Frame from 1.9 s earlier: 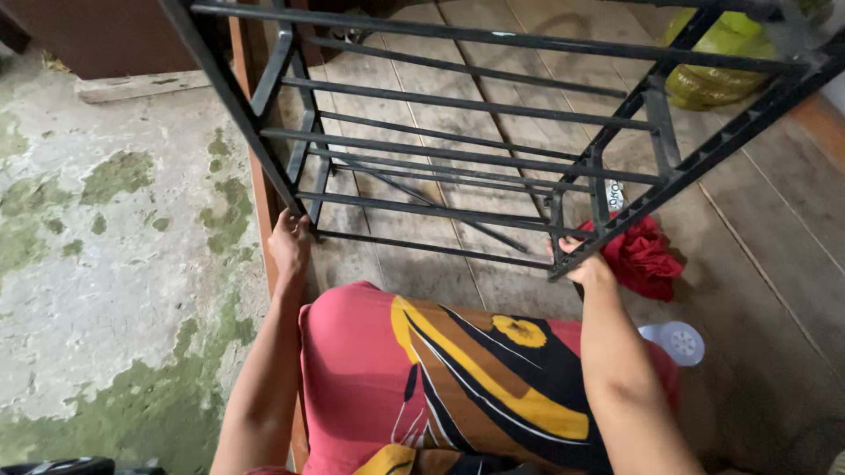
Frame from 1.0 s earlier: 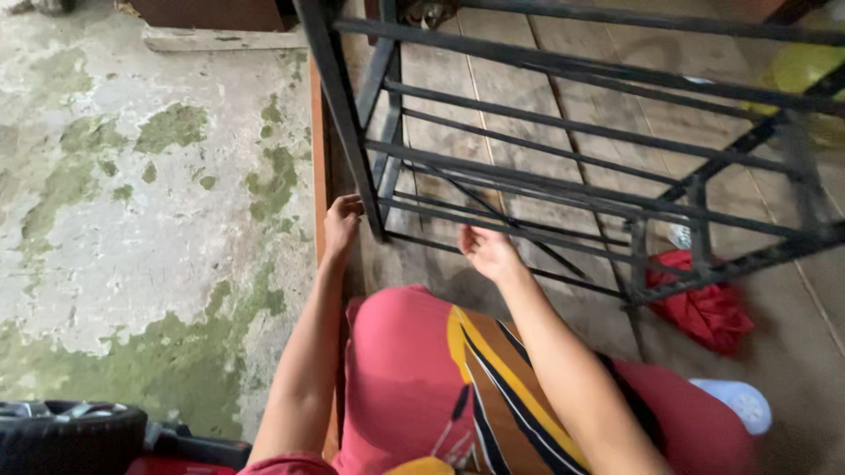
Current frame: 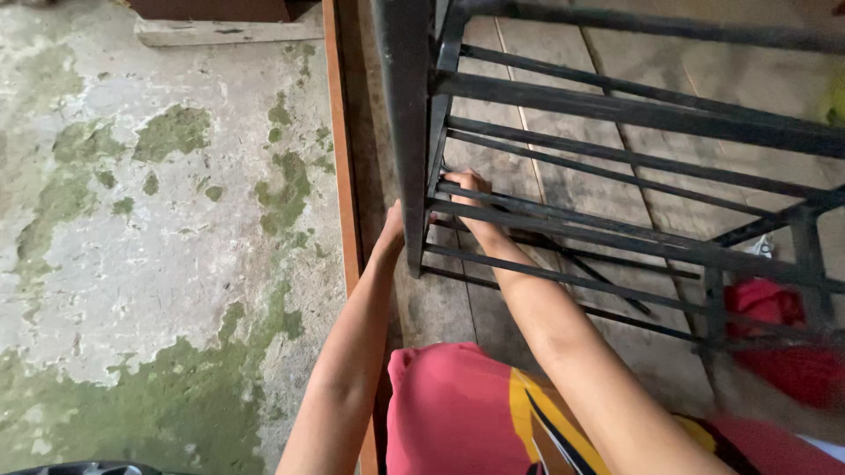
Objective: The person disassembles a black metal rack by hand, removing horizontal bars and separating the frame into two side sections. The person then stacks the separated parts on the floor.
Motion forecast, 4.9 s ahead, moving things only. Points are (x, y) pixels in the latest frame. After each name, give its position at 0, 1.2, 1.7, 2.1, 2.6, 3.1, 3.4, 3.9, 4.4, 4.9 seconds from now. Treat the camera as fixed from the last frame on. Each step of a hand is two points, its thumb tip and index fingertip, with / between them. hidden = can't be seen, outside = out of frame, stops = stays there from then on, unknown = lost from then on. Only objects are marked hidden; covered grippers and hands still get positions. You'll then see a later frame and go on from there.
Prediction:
black metal rack: (601, 191) (607, 194) (601, 198) (599, 195) (603, 191) (613, 179) (656, 183) (639, 186) stops
black rack bar: (557, 251) (557, 251) (557, 251) (557, 251) (557, 251) (557, 251) (557, 251) (557, 251) (582, 253) (578, 252)
left hand: (434, 215)/(425, 204) (438, 214)/(431, 199) (437, 211)/(430, 202) (435, 213)/(428, 203) (434, 213)/(426, 202) (415, 217)/(412, 216) (422, 245)/(408, 235) (518, 266)/(505, 260) (512, 266)/(505, 259) (513, 274)/(505, 270)
right hand: (453, 180)/(447, 173) (457, 179)/(450, 174) (458, 191)/(448, 179) (460, 177)/(458, 170) (455, 174)/(459, 167) (488, 220)/(496, 197) (545, 279)/(549, 250) (598, 270)/(604, 253) (659, 291)/(649, 281) (652, 280)/(647, 272)

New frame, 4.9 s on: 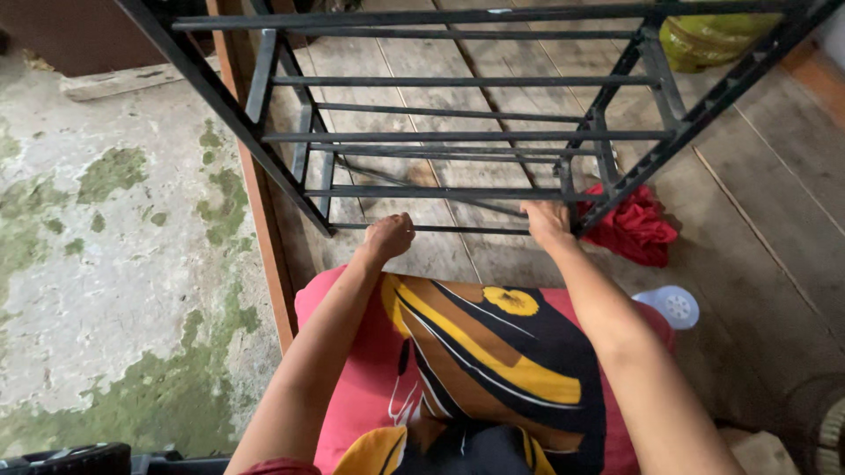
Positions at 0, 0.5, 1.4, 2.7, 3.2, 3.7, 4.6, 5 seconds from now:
black metal rack: (456, 121) (456, 121) (489, 130) (493, 131) (496, 129) stops
black rack bar: (438, 191) (437, 216) (466, 207) (441, 215) (426, 220) stops
left hand: (409, 230)/(403, 229) (410, 230)/(404, 226) (534, 203)/(543, 192) (571, 209)/(574, 204) (559, 190)/(561, 185) (567, 188)/(574, 168) (562, 182)/(577, 160) (561, 178)/(577, 160)
right hand: (530, 213)/(526, 208) (516, 224)/(513, 213) (605, 211)/(601, 208) (578, 215)/(579, 202) (579, 205)/(578, 195) (569, 203)/(586, 175) (576, 198)/(590, 172) (574, 197)/(588, 171)

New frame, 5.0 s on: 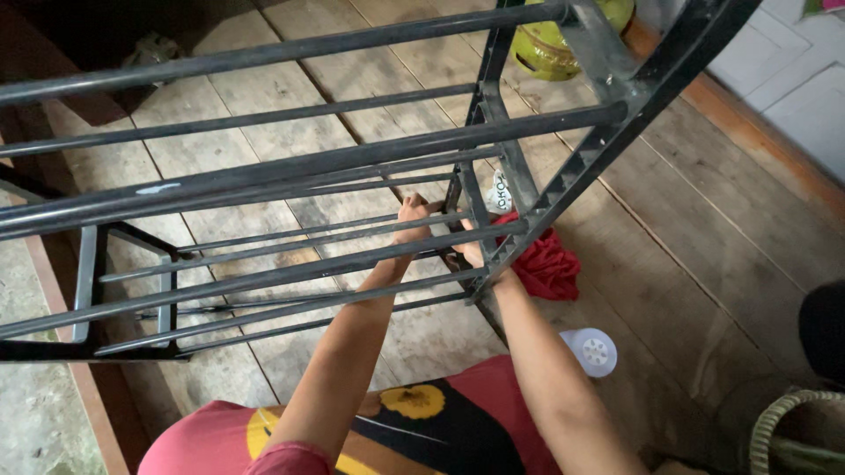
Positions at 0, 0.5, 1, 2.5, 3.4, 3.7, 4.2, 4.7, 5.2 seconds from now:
black metal rack: (317, 211) (308, 201) (270, 188) (267, 215) (250, 198) (253, 213) (190, 297) (189, 302) (174, 312)
black rack bar: (304, 301) (304, 301) (304, 301) (321, 295) (354, 283) (432, 315) (275, 220) (291, 232) (265, 33)
left hand: (433, 220)/(444, 198) (413, 252)/(410, 230) (300, 319)/(305, 310) (120, 374)/(60, 368) (147, 360)/(121, 347) (137, 365)/(137, 351) outside outside outside
right hand: (451, 239)/(459, 207) (451, 229)/(452, 216) (468, 243)/(465, 240) (313, 312)/(309, 305) (367, 309)/(358, 297) (472, 360)/(458, 348) (331, 365)/(327, 325) (268, 339)/(257, 318) (138, 61)/(155, 45)

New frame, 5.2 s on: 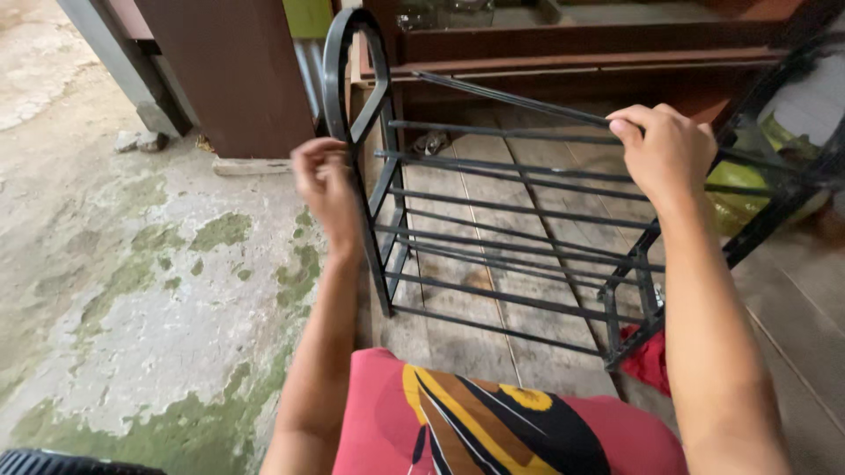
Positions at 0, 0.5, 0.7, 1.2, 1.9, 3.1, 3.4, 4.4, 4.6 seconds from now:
black metal rack: (522, 237) (533, 237) (530, 235) (534, 235) (532, 218) (528, 211) stops
black rack bar: (621, 127) (594, 130) (588, 129) (583, 121) (550, 115) (548, 103) stops
left hand: (338, 155)/(339, 144) (377, 119)/(372, 95) (384, 119)/(386, 92) (384, 126)/(381, 97) (432, 189)/(434, 175) (721, 119)/(737, 114) (718, 121)/(726, 118) (725, 124)/(734, 120) (728, 127)/(734, 118)
right hand: (612, 119)/(614, 116) (593, 125)/(592, 126) (594, 125)/(592, 126) (589, 113)/(584, 118) (589, 127)/(591, 115) (757, 134)/(758, 114) (746, 139)/(748, 117) (767, 139)/(754, 123) (788, 146)/(770, 143)

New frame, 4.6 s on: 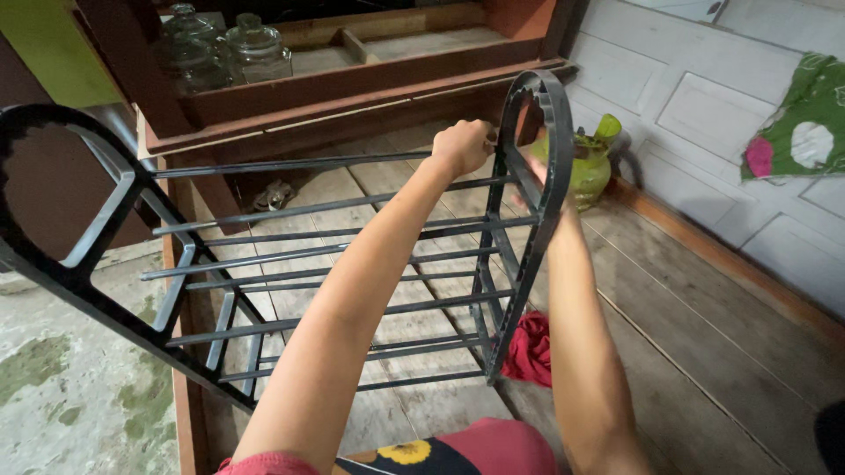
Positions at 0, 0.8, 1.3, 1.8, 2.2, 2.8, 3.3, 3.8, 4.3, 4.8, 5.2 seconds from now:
black metal rack: (343, 270) (340, 287) (340, 287) (335, 294) (332, 295) (335, 305) (337, 304) (334, 305) (334, 307) stops
black rack bar: (330, 161) (303, 195) stops
black rack bar: (337, 248) (337, 248) (337, 248) (334, 248) (315, 259) (316, 275) (318, 274) (313, 296) (328, 261) stops
black rack bar: (333, 205) (333, 205) (333, 205) (333, 205) (333, 205) (333, 205) (333, 205) (333, 205) (359, 197) (353, 203) (356, 205)
left hand: (489, 150)/(492, 141) (240, 303)/(237, 287) outside/(15, 249) (24, 282)/(60, 240) (26, 285)/(68, 245) (15, 295)/(76, 261) (25, 285)/(70, 246) (40, 292)/(89, 261) (76, 279)/(103, 264) (80, 277)/(104, 266) (85, 281)/(111, 266)
right hand: (534, 159)/(525, 157) (436, 290)/(446, 287) (157, 283)/(159, 248) (160, 282)/(150, 261) (137, 287)/(125, 274) (128, 292)/(111, 286) (124, 288)/(106, 278) (106, 305)/(110, 286) (209, 227)/(203, 201) (196, 227)/(184, 217) (188, 229)/(176, 221)

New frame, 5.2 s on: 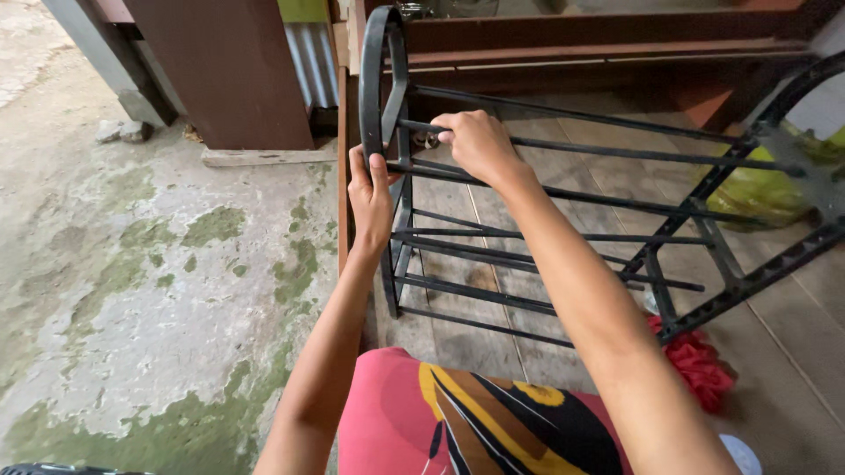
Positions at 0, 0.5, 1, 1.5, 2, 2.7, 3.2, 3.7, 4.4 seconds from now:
black metal rack: (535, 244) (533, 232) (539, 230) (547, 222) (549, 219) (561, 218) (553, 217) (544, 216) (551, 212)
black rack bar: (574, 115) (574, 115) (574, 115) (780, 94) (703, 86) (650, 91) (586, 102) (565, 106) (564, 103)
left hand: (376, 153)/(384, 148) (383, 198)/(363, 188) (617, 221)/(624, 206) (743, 178)/(746, 153) (748, 146)/(749, 135) (769, 129)/(773, 119) (738, 130)/(734, 122) (733, 129)/(731, 124) (749, 158)/(743, 134)
right hand: (443, 134)/(434, 124) (502, 140)/(499, 116) outside (825, 141)/(809, 120) (797, 134)/(781, 117) (824, 134)/(807, 112) (795, 135)/(787, 108) (795, 129)/(782, 109) (807, 125)/(795, 115)

